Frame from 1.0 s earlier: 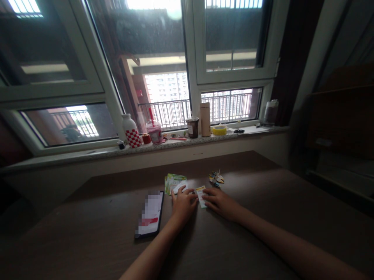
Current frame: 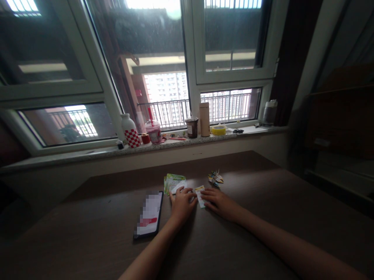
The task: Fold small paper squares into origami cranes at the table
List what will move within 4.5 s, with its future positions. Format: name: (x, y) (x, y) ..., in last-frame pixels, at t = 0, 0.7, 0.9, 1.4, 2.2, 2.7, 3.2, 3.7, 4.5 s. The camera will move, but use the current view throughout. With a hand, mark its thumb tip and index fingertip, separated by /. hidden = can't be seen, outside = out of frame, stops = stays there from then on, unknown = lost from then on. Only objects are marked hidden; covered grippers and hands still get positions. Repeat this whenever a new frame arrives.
right hand: (205, 204)/(198, 198) (205, 205)/(199, 198) (205, 205)/(199, 198) (205, 205)/(198, 198) (205, 205)/(199, 196) (206, 195)/(204, 196) (207, 198)/(204, 196) (207, 198)/(203, 196) (209, 205)/(203, 196)

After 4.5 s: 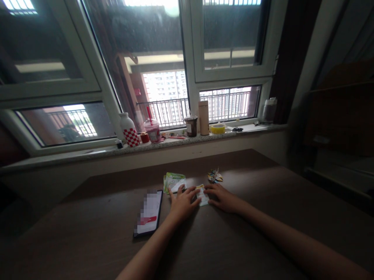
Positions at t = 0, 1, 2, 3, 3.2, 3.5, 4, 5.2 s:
left hand: (201, 198)/(201, 190) (202, 204)/(201, 191) (203, 204)/(201, 191) (203, 204)/(201, 191) (203, 204)/(201, 191) (203, 204)/(201, 191) (203, 204)/(200, 192) (205, 208)/(202, 193)
right hand: (209, 203)/(202, 194) (209, 197)/(207, 200) (208, 193)/(204, 186) (205, 192)/(203, 191) (206, 194)/(203, 190) (208, 199)/(204, 192) (210, 205)/(205, 196) (206, 192)/(203, 191)

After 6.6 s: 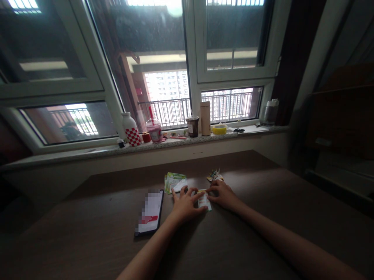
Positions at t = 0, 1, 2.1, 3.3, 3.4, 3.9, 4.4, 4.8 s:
right hand: (208, 197)/(206, 192) (212, 211)/(206, 191) (209, 196)/(207, 195) (208, 193)/(206, 192) (208, 193)/(206, 192) (208, 201)/(206, 192) (211, 212)/(206, 191) (210, 199)/(208, 199)

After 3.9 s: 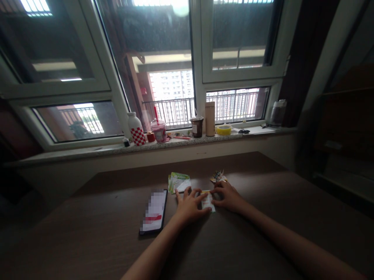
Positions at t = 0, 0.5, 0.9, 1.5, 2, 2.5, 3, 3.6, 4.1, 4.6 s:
right hand: (212, 202)/(210, 193) (215, 214)/(210, 192) (215, 201)/(212, 200) (214, 196)/(209, 191) (214, 196)/(210, 189) (211, 208)/(209, 200) (212, 202)/(210, 201) (213, 199)/(213, 201) (219, 192)/(214, 186) (217, 198)/(211, 196)

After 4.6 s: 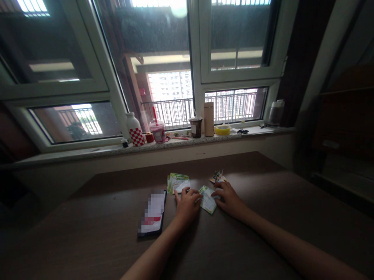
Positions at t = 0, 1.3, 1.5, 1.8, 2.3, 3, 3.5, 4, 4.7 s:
left hand: (201, 201)/(204, 198) (210, 209)/(208, 200) (209, 206)/(208, 201) (206, 200)/(206, 202) (204, 198)/(202, 190) (203, 199)/(206, 199) (203, 199)/(206, 200) (207, 204)/(209, 203) (203, 202)/(205, 201)
right hand: (217, 199)/(211, 197) (213, 208)/(208, 199) (214, 208)/(210, 201) (215, 201)/(212, 203) (214, 196)/(210, 190) (213, 198)/(209, 197) stops

